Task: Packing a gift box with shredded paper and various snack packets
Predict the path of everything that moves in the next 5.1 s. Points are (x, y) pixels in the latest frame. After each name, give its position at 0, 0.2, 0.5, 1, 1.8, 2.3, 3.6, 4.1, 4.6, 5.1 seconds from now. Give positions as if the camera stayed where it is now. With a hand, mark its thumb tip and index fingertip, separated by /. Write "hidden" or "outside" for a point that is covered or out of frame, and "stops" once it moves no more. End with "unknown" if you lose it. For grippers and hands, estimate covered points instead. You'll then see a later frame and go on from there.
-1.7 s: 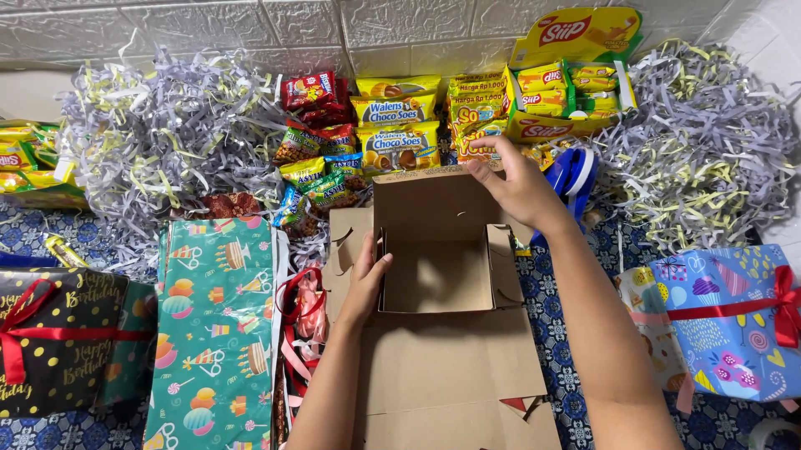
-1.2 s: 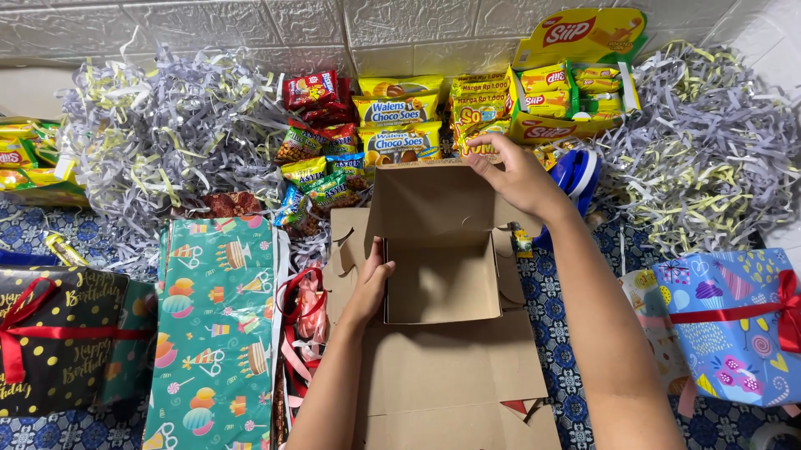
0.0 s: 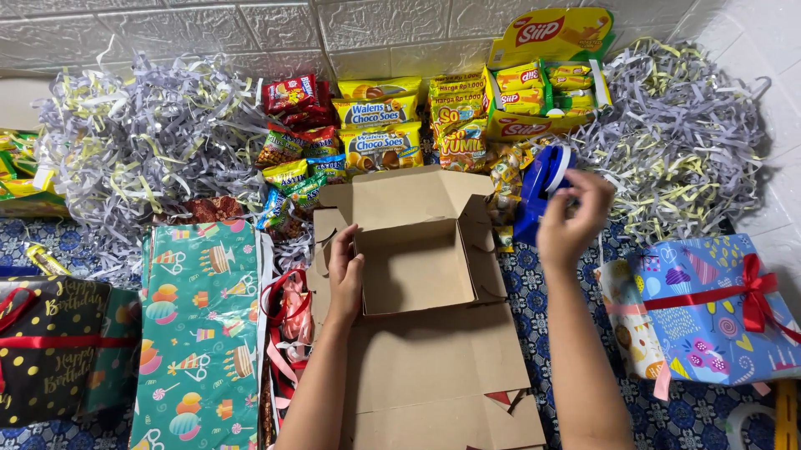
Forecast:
handful of shredded paper: hidden hidden hidden (612, 176) (577, 255) (543, 273) (551, 351) (460, 280) (442, 261) (433, 265)
left hand: (357, 258)/(353, 226) (356, 256)/(355, 226) (355, 256)/(353, 225) (361, 257)/(355, 242) (564, 243)/(567, 262) (550, 248)/(553, 266) (505, 398)/(499, 395) (424, 323)/(426, 277) (440, 286)/(421, 267) (426, 263)/(419, 240)
right hand: (566, 188)/(569, 172) (616, 190)/(644, 166) (593, 195)/(608, 165) (598, 205)/(607, 195) (551, 307)/(546, 289) (575, 272)/(566, 244) (636, 171)/(626, 164) (602, 196)/(619, 173) (505, 311)/(480, 239) (467, 262)/(455, 256)

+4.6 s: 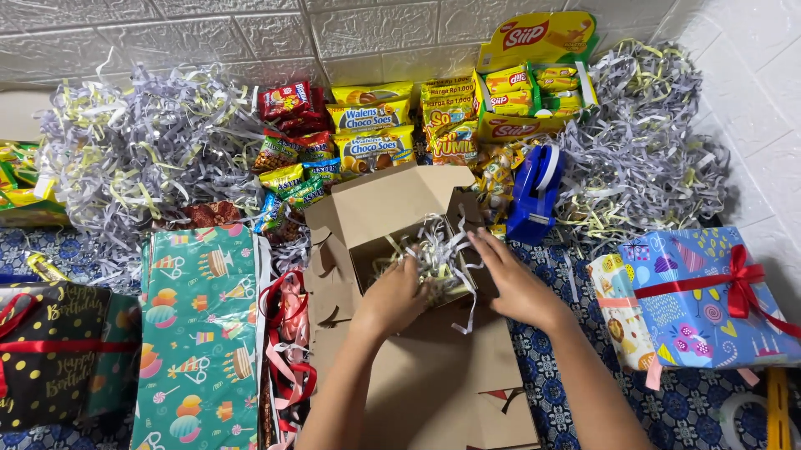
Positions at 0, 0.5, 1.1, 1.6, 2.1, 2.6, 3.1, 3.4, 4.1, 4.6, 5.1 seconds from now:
handful of shredded paper: (436, 260) (426, 263) (406, 273) (412, 268) (415, 270) (410, 268) (408, 269) (416, 270) (408, 277) stops
left hand: (434, 285)/(415, 267) (419, 261)/(412, 239) (388, 296)/(389, 277) (406, 345)/(396, 304) (392, 327)/(398, 321) (404, 332)/(404, 323) (388, 329)/(396, 323) (392, 311)/(393, 312) (393, 342)/(371, 301) (372, 316)/(369, 310) (397, 295)/(402, 288)
right hand: (498, 308)/(472, 238) (459, 259)/(447, 253) (427, 296)/(395, 244) (470, 328)/(450, 290) (465, 279)/(444, 283) (419, 290)/(381, 284) (427, 267)/(406, 249) (458, 252)/(449, 240) (425, 279)/(403, 261) (429, 317)/(428, 312) (429, 258)/(421, 262)

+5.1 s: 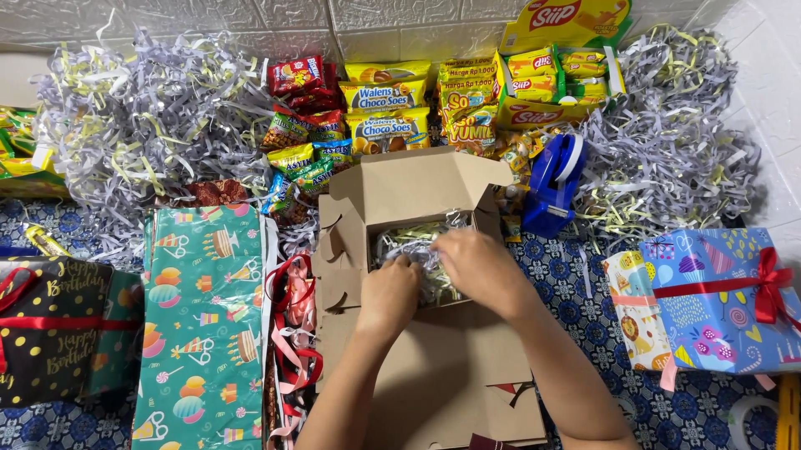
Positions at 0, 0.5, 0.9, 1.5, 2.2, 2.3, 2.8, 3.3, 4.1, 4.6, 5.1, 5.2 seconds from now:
handful of shredded paper: (423, 262) (420, 263) (418, 266) (412, 264) (420, 252) (418, 247) (412, 258) (407, 260) (417, 267) stops
yellow So Yumie snack packet: (472, 130) (472, 130) (472, 130) (472, 130) (472, 130) (472, 130) (472, 130) (472, 130) (471, 132) (456, 164) (422, 233) (423, 237)
left hand: (408, 282)/(412, 275) (395, 274)/(413, 251) (405, 279)/(410, 241) (371, 232)/(359, 209) (366, 235)/(356, 214) (366, 235)/(355, 214) (366, 234)/(353, 209) (366, 233)/(354, 210) (368, 233)/(357, 211) (358, 227)/(341, 223) (403, 244)/(393, 220) (409, 248)/(399, 224)
right hand: (446, 247)/(437, 250) (435, 254)/(429, 243) (445, 261)/(428, 250) (421, 293)/(401, 272) (374, 307)/(378, 313) (376, 294)/(370, 298) (413, 287)/(398, 277) (430, 257)/(421, 254) (475, 129)/(506, 111) (469, 162)/(483, 144) (432, 217)/(468, 165) (415, 220)/(426, 194)

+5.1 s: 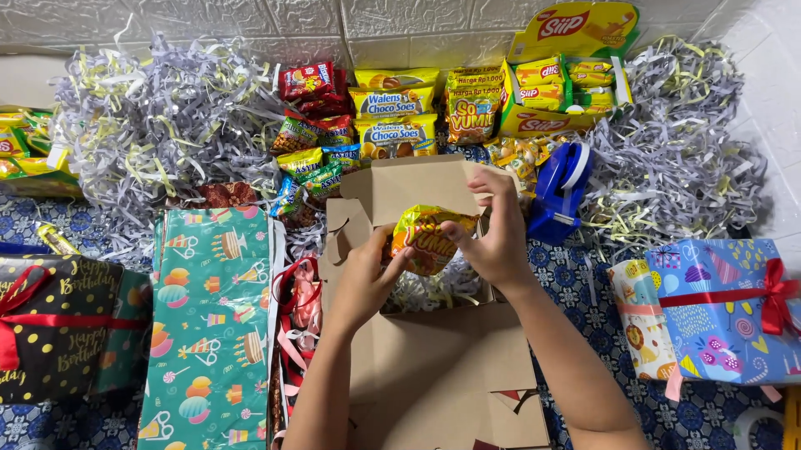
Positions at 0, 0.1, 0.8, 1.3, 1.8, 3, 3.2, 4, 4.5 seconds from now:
yellow So Yumie snack packet: (429, 239) (430, 243) (434, 232) (414, 264) (406, 270) stops
yellow So Yumie snack packet: (472, 115) (472, 115) (472, 115) (472, 115) (472, 115) (472, 115) (472, 115) (469, 112) (466, 218)
left hand: (411, 250)/(401, 226) (416, 254)/(406, 230) (419, 244)/(416, 249) (361, 226)/(356, 227) (386, 247)/(379, 224) (392, 254)/(373, 215) (395, 255)/(375, 214) (390, 249)/(387, 222) (387, 250)/(386, 227)
right hand: (440, 223)/(476, 173) (424, 226)/(434, 201) (482, 200)/(476, 191) (424, 229)/(439, 224) (409, 255)/(411, 240) (408, 280)/(401, 266) (414, 255)/(406, 241) (478, 119)/(481, 110) (474, 199)/(460, 187)

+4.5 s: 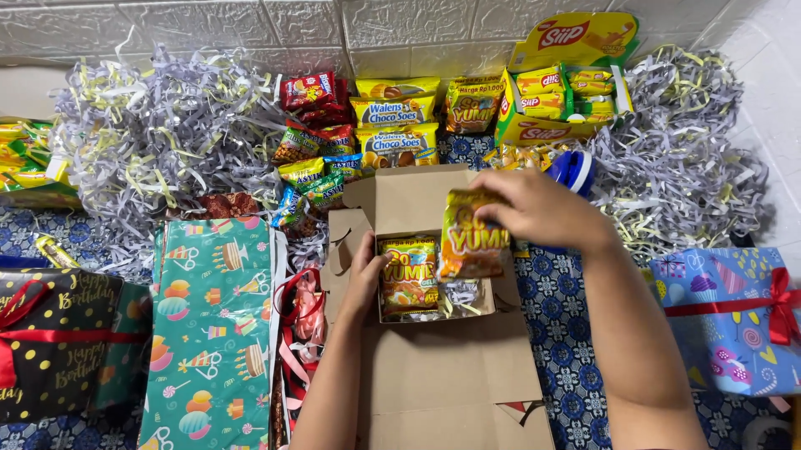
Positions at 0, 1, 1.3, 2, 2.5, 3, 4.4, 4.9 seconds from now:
yellow So Yumie snack packet: (409, 276) (408, 272) (411, 273) (409, 275) (409, 268) (409, 268) (407, 258) (405, 258)
yellow So Yumie snack packet: (473, 234) (454, 259) (459, 261) (456, 269) (454, 272) (456, 270) (454, 259) (457, 260)
left hand: (389, 260)/(388, 238) (417, 288)/(418, 259) (417, 300)/(411, 256) (417, 293)/(404, 253) (463, 319)/(458, 310) (473, 328)/(461, 312) (448, 287)/(451, 283) (418, 283)/(421, 260)
right hand: (478, 211)/(463, 198) (434, 282)/(429, 244) (436, 294)/(431, 256) (453, 301)/(434, 265) (439, 260)/(442, 249) (446, 229)/(451, 245) (457, 249)/(452, 245) (445, 281)/(435, 256)

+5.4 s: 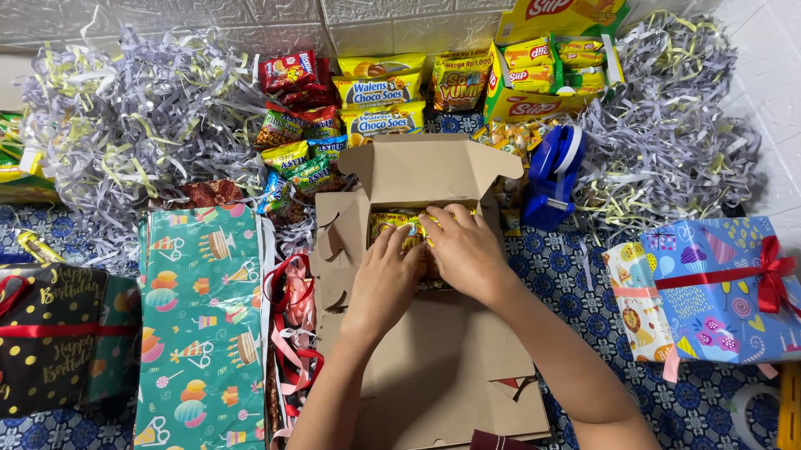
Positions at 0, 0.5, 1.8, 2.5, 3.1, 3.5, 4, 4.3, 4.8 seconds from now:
green snack packet: (312, 175) (312, 175) (312, 175) (310, 170) (393, 242) (400, 265) (401, 269) (394, 266) (391, 264)
left hand: (418, 274)/(420, 248) (422, 281)/(416, 268) (377, 231)/(364, 207) (378, 234)/(367, 207) (371, 233)/(368, 208) (393, 256)/(367, 209) (391, 253)/(369, 208) (384, 244)/(368, 209) (392, 266)/(388, 249)
right hand: (433, 248)/(423, 220) (430, 230)/(416, 223) (387, 205)/(389, 202) (308, 165)/(311, 151) (399, 218)/(399, 206) (406, 249)/(402, 233) (400, 252)/(394, 237) (392, 279)/(387, 265) (398, 282)/(400, 269)

